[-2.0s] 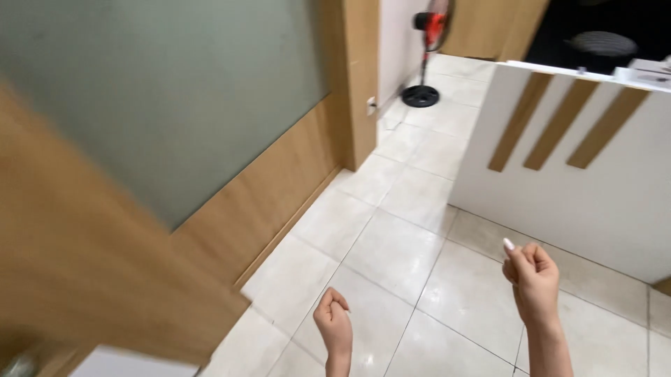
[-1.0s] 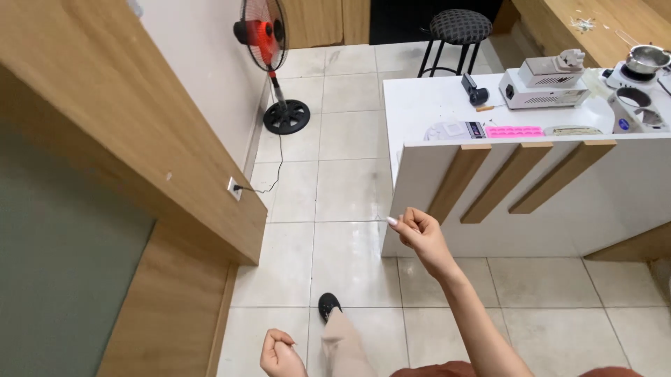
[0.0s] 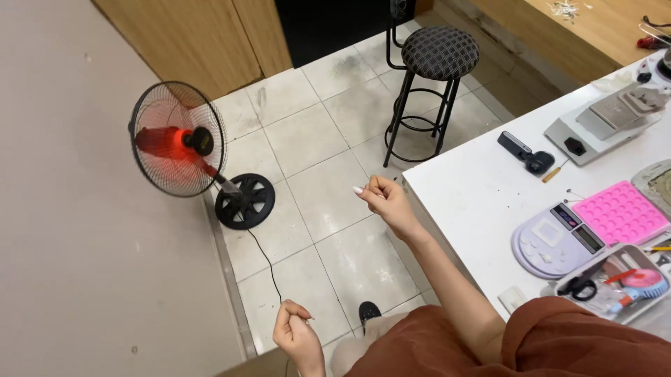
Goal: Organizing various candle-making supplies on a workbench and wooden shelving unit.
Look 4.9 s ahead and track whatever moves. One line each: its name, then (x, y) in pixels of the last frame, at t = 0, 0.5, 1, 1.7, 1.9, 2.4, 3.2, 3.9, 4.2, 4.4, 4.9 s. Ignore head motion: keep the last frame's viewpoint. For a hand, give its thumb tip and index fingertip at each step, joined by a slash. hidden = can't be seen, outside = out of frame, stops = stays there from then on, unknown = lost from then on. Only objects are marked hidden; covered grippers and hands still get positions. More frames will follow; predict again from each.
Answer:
left hand: (296, 318)/(306, 319) (279, 175)/(283, 178) (326, 84)/(327, 85) (321, 30)/(324, 27) (316, 16)/(317, 12) outside outside outside outside outside outside
right hand: (358, 188)/(384, 196) (356, 117)/(372, 127) (387, 85)/(395, 96) (421, 42)/(424, 51) (423, 21)/(425, 30) outside outside outside outside outside outside

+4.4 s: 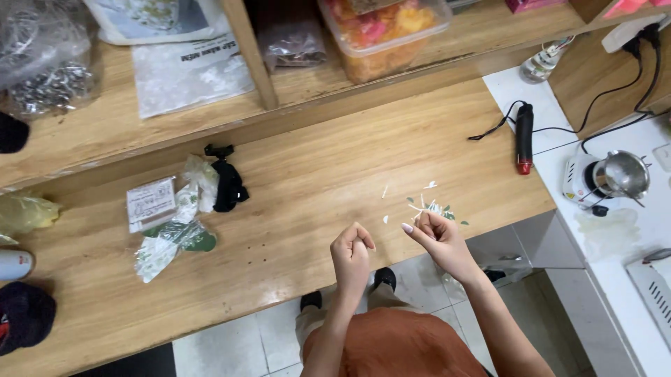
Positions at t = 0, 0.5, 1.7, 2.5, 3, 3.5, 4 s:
bunch of white and green paper scraps: (433, 209) (433, 209) (412, 198) (416, 200) (418, 198) stops
left hand: (356, 242)/(367, 246) (371, 239)/(384, 240) (391, 210)/(392, 199) (395, 194)/(400, 186) (397, 192)/(406, 180) (399, 187)/(407, 175) (389, 192)/(395, 182)
right hand: (407, 229)/(436, 238) (432, 221)/(448, 224) (429, 208)/(426, 199) (433, 184)/(425, 182) (448, 177)/(442, 174) (449, 188)/(443, 179) (432, 195)/(434, 174)

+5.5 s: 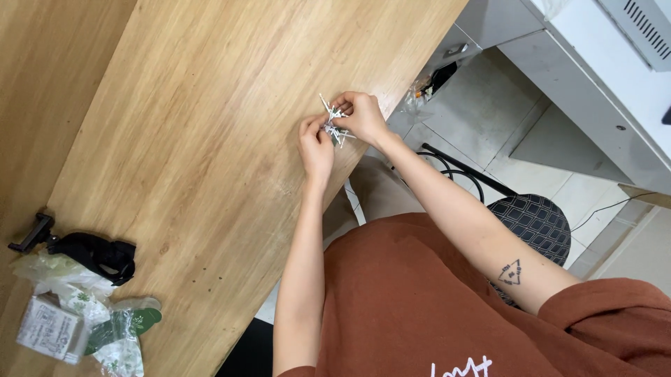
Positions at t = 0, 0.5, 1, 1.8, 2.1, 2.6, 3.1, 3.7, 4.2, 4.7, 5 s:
bunch of white and green paper scraps: (334, 123) (337, 104) (340, 99) (444, 88) (471, 118) (481, 100) (493, 66) hidden hidden hidden hidden
small bunch of white and green paper scraps: hidden hidden hidden (327, 106) (327, 106) (327, 106) (327, 106) (327, 106) (327, 171) (315, 160) (314, 149)
left hand: (320, 132)/(327, 115) (323, 119)/(330, 99) (331, 107)/(334, 91) (433, 99)/(448, 80) (466, 122)/(478, 108) (480, 98)/(489, 89) (482, 96)/(489, 82) (428, 196)/(434, 188) (354, 202)/(353, 194) (269, 177)/(264, 168) (214, 129)/(194, 112)
right hand: (334, 120)/(335, 107) (336, 103)/(338, 94) (339, 97)/(341, 87) (446, 91)/(448, 83) (471, 120)/(473, 114) (481, 96)/(482, 95) (500, 76)/(496, 74) (447, 128)/(440, 124) (305, 127)/(285, 123) (323, 149)/(309, 145) (342, 131)/(323, 127)

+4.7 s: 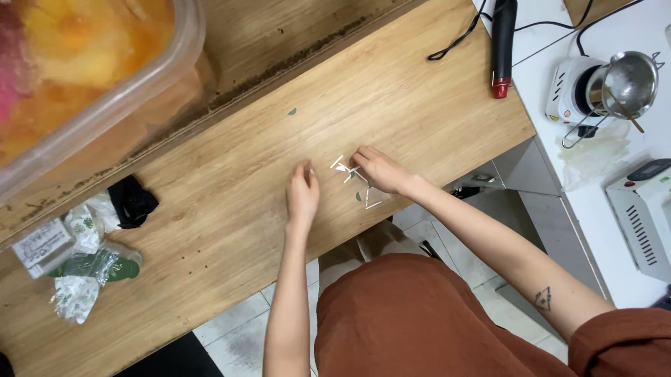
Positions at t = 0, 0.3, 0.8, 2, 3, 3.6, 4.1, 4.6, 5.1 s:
small bunch of white and green paper scraps: (354, 177) (360, 168) (360, 168) (366, 161) (366, 163) (365, 161) (366, 165) stops
left hand: (310, 171)/(308, 162) (288, 113)/(281, 93) (303, 113)/(303, 89) (352, 166)/(355, 151) (363, 186)/(347, 156) (364, 180)/(355, 150) (360, 173)/(358, 153) (364, 171)/(363, 164) (362, 165)/(363, 159)
right hand: (364, 171)/(355, 163) (392, 165)/(380, 155) (425, 174)/(423, 164) (380, 171)/(383, 155) (386, 155)/(380, 142) (378, 161)/(373, 144) (369, 176)/(368, 152) (375, 170)/(377, 159) (376, 165)/(376, 155)

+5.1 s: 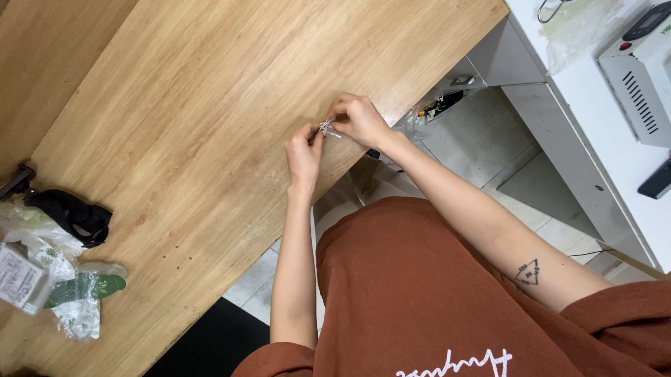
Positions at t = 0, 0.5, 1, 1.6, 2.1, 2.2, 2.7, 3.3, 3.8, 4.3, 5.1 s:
small bunch of white and green paper scraps: (328, 128) (322, 118) (323, 93) (407, 99) (457, 146) (462, 142) (490, 130) (478, 117) stops
few white paper strips: hidden hidden (326, 120) (326, 120) (326, 120) (326, 120) (326, 120) (326, 120) (326, 120) (297, 146) (257, 183)
left hand: (320, 133)/(319, 126) (318, 122)/(318, 115) (318, 98)/(319, 89) (397, 101)/(401, 94) (450, 149)/(449, 147) (454, 145)/(453, 144) (477, 139)/(480, 130) (415, 210)/(418, 204) (306, 204)/(299, 200) (313, 229)/(312, 224) (307, 197)/(316, 190)
right hand: (334, 127)/(330, 117) (329, 118)/(324, 109) (331, 93)/(326, 84) (428, 86)/(412, 93) (471, 144)/(460, 142) (475, 142)/(464, 140) (492, 149)/(485, 143) (478, 175)/(471, 170) (322, 160)/(311, 148) (270, 179)/(244, 167) (290, 176)/(265, 164)

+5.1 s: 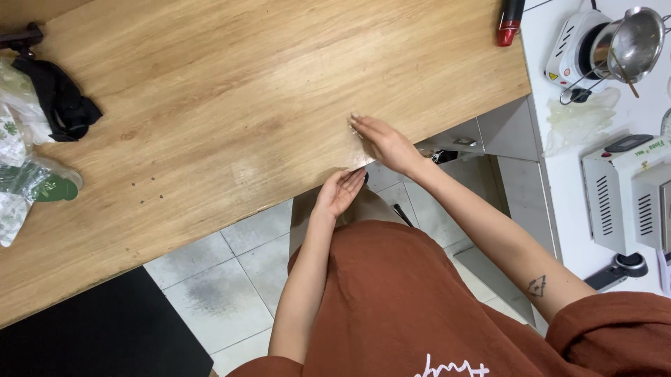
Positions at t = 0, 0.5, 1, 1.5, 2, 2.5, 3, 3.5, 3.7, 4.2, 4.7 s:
few white paper strips: (353, 130) (355, 144) (358, 154) (353, 157) (365, 166) (437, 159) (470, 197) hidden hidden hidden hidden
left hand: (345, 171)/(354, 169) (341, 165)/(356, 166) (333, 163)/(352, 164) (335, 161)/(355, 160) (339, 166)/(356, 165) (396, 183)/(407, 188) (435, 232)/(434, 243) (421, 216)/(419, 223) (396, 222)/(392, 236) (372, 185)/(379, 195) (91, 265)/(93, 257)
right hand: (363, 141)/(350, 121) (361, 142)/(351, 131) (365, 168)/(354, 143) (364, 161)/(357, 150) (369, 166)/(365, 158) (424, 166)/(427, 163) (457, 200)/(458, 202) (459, 193)/(457, 191) (435, 202)/(428, 207) (462, 171)/(452, 173) (44, 171)/(66, 180)

